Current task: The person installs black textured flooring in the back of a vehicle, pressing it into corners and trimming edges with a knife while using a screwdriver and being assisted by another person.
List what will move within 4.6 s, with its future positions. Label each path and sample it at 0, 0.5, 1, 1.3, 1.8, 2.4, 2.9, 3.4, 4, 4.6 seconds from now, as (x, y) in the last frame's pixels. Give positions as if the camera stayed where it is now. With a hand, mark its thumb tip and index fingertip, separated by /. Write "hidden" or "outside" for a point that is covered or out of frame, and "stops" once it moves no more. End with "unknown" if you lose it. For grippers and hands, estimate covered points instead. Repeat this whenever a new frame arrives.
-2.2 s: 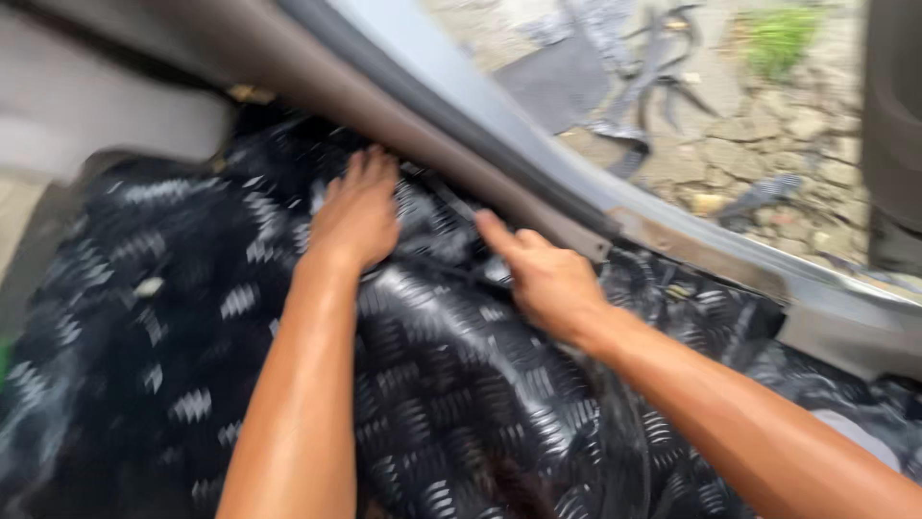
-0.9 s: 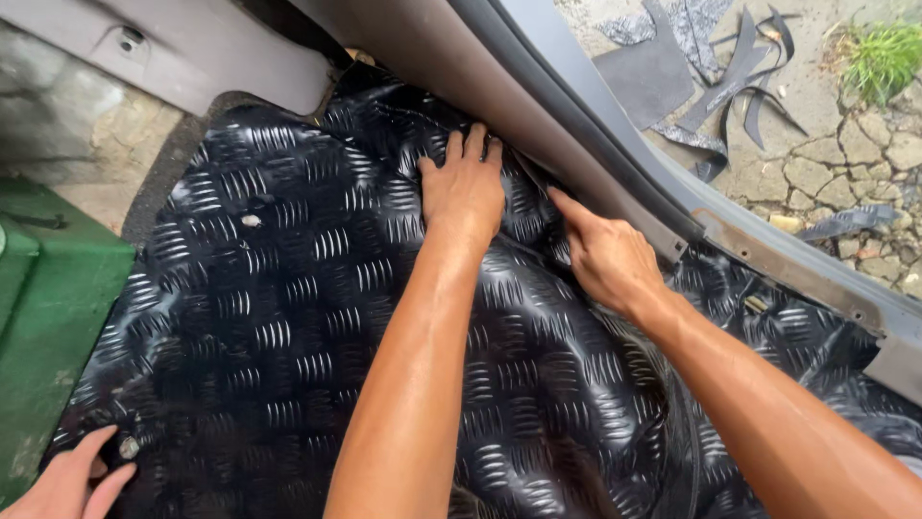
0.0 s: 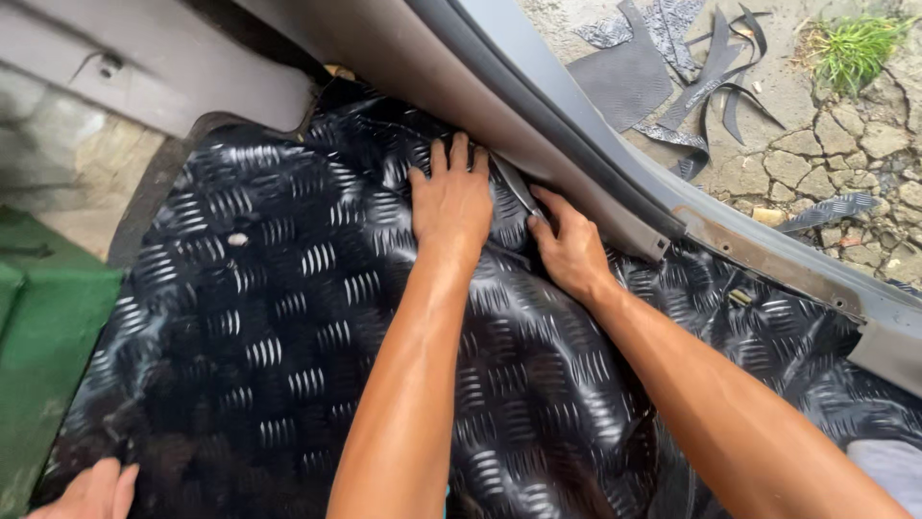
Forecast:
silver table knife: (530, 205) (526, 207) (521, 200) (522, 195) (533, 199) (578, 217) (618, 257) (652, 279) (666, 301) (749, 255)
left hand: (477, 193)/(477, 152) (477, 189)/(479, 152) (478, 193)/(482, 153) (489, 194)/(487, 169) (487, 183)/(477, 153) (536, 232)/(530, 173) (565, 239)/(559, 206) (597, 237)/(582, 224) (615, 295)/(615, 263) (615, 305)/(618, 277)
right hand: (533, 219)/(537, 188) (542, 228)/(531, 193) (544, 235)/(532, 205) (537, 231)/(531, 199) (552, 230)/(541, 198) (592, 241)/(583, 211) (634, 286)/(620, 259) (675, 298)/(659, 266) (695, 330)/(674, 297) (727, 285)/(751, 288)

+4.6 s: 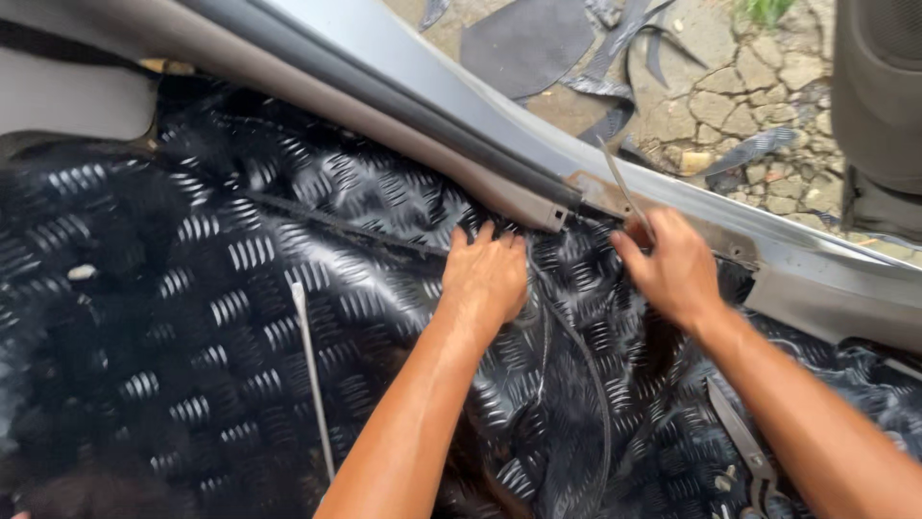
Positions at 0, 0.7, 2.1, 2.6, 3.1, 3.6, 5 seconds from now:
silver table knife: (635, 209) (586, 234) (588, 270) (546, 263) (438, 230) (328, 178) (355, 193)
left hand: (512, 281)/(514, 251) (525, 276)/(528, 235) (515, 251)/(527, 223) (360, 215)/(356, 168) (284, 177)/(305, 150) (280, 198)/(276, 133) (321, 203)/(321, 149)
right hand: (618, 244)/(642, 243) (573, 241)/(591, 222) (612, 275)/(590, 232) (557, 286)/(552, 243) (467, 257)/(440, 211) (371, 213)/(341, 173) (373, 217)/(358, 178)

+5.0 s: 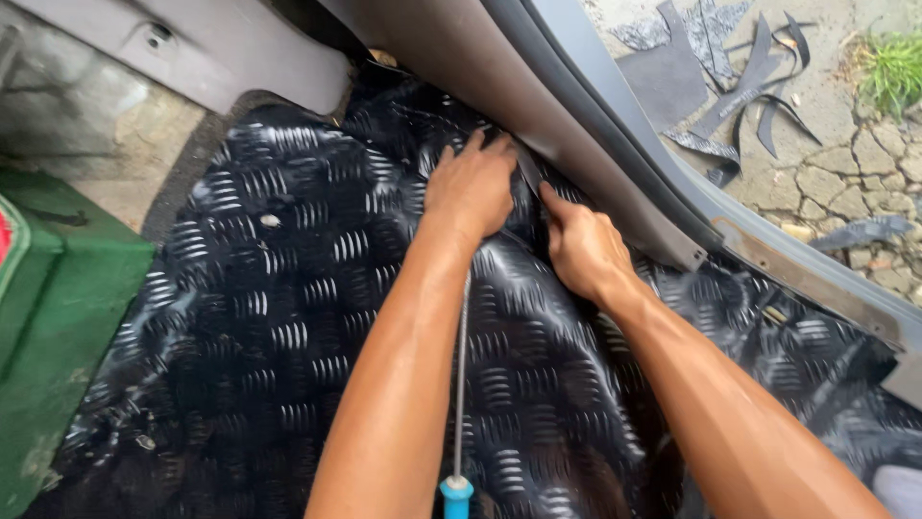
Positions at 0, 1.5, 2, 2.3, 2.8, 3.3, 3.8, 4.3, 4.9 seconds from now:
silver table knife: (537, 190) (543, 178) (558, 202) (568, 217) (555, 195) (577, 201) (566, 203) (568, 215) (572, 192)
left hand: (495, 193)/(508, 145) (495, 180)/(499, 140) (537, 155)/(519, 155) (537, 162)/(526, 183) (528, 155)/(526, 170) (531, 150)/(515, 158) (530, 159)/(526, 177) (532, 160)/(530, 174) (526, 135)/(519, 148)
right hand: (552, 216)/(540, 177) (559, 210)/(549, 176) (548, 200)/(540, 163) (569, 232)/(566, 192) (568, 231)/(558, 195) (582, 214)/(571, 183) (579, 220)/(567, 190) (581, 221)/(569, 195) (579, 194)/(569, 168)

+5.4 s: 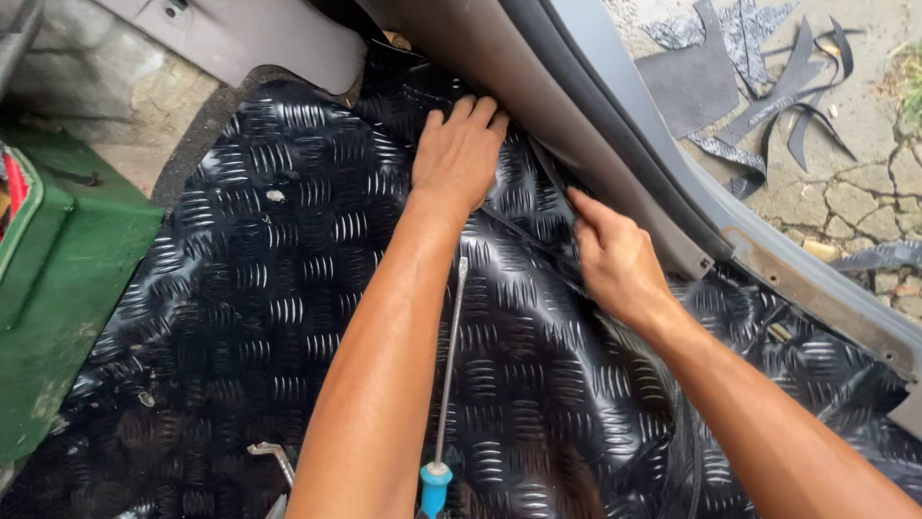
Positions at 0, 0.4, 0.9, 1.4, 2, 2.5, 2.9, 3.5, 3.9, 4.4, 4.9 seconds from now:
silver table knife: (565, 193) (550, 188) (572, 206) (546, 180) (607, 219) (697, 375) (704, 391) stops
long blue-handled screwdriver: (445, 396) (445, 396) (445, 396) (445, 396) (445, 396) (443, 402) (575, 343) (613, 262) (604, 259) (468, 257) (450, 256)
left hand: (483, 152)/(501, 120) (493, 147)/(492, 130) (477, 141)/(486, 130) (486, 146)/(497, 117) (481, 99)/(477, 97) (463, 360)/(443, 369) (510, 234)/(539, 225) (485, 188)/(503, 133) (481, 187)/(499, 134) (388, 237)/(406, 253) (403, 324)/(416, 317)
right hand: (582, 222)/(576, 190) (564, 211)/(556, 180) (594, 241)/(588, 206) (566, 207)/(561, 181) (617, 235)/(623, 213) (716, 399)/(716, 362) (604, 466)/(605, 365) (639, 321)/(649, 278) (645, 325)/(635, 289) (401, 328)/(485, 262) (432, 317)/(447, 263)

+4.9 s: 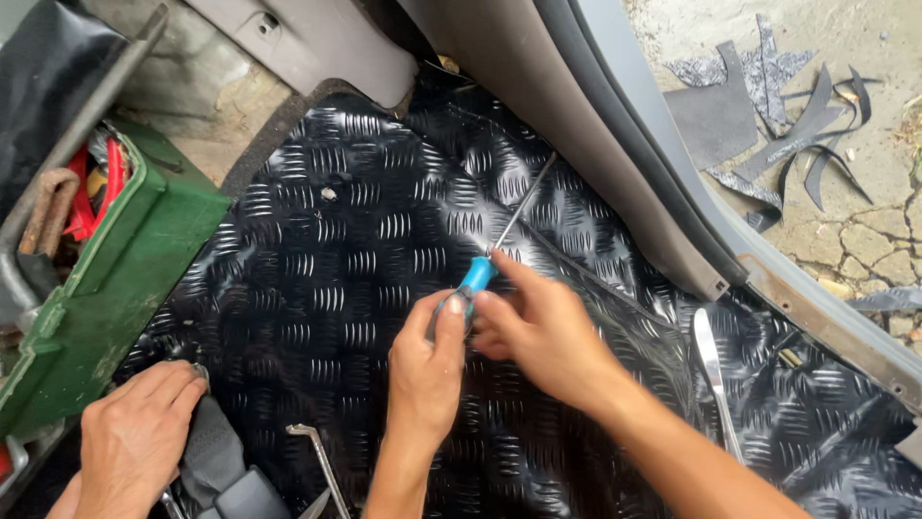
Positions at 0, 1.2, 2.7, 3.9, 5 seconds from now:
silver table knife: (717, 386) (687, 293) (552, 188) (560, 188) (562, 189)
long blue-handled screwdriver: (493, 252) (440, 268) (424, 296) stops
left hand: (456, 307)/(462, 304) (383, 369)/(403, 339) (531, 215)/(521, 176) (523, 172)/(527, 143) (527, 172)/(538, 152)
right hand: (482, 303)/(493, 257) (702, 330)/(708, 291) (573, 219)/(567, 181) (573, 216)/(574, 187) (570, 210)/(569, 182)

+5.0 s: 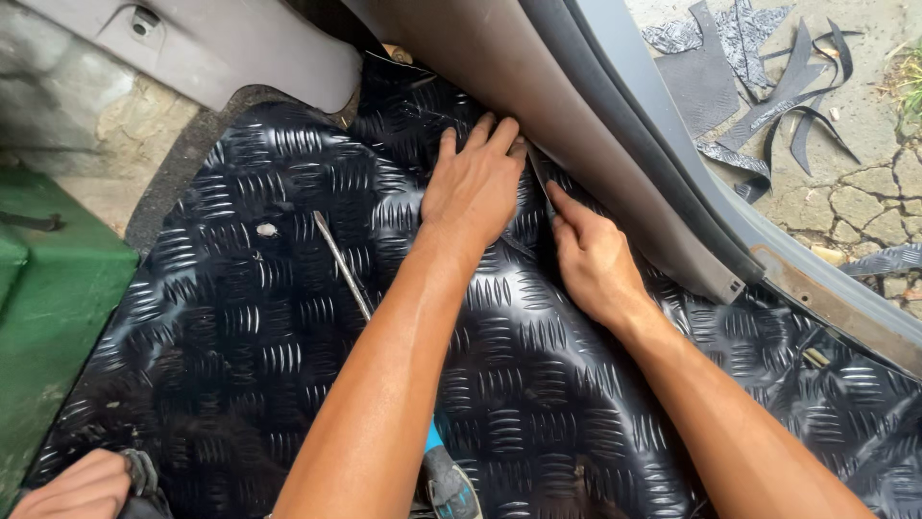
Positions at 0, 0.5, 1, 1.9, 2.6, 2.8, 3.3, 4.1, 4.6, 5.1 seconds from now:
silver table knife: (547, 195) (546, 193) (548, 183) (750, 293) outside (824, 230) (555, 213) (517, 175) (579, 211) (584, 197)
left hand: (501, 173)/(512, 147) (501, 179)/(510, 150) (496, 176)/(516, 139) (620, 381)/(710, 344) (449, 284)/(431, 216) (454, 278)/(432, 210) (421, 284)/(409, 234) (425, 279)/(392, 212) (439, 276)/(405, 205) (466, 281)/(428, 207)
right hand: (557, 216)/(552, 181) (557, 214)/(548, 178) (558, 211)/(553, 169) (714, 332)/(702, 336) (909, 269)/outside (832, 335)/(822, 291) (561, 244)/(560, 197) (529, 211)/(527, 179) (595, 234)/(604, 201) (604, 217)/(592, 191)

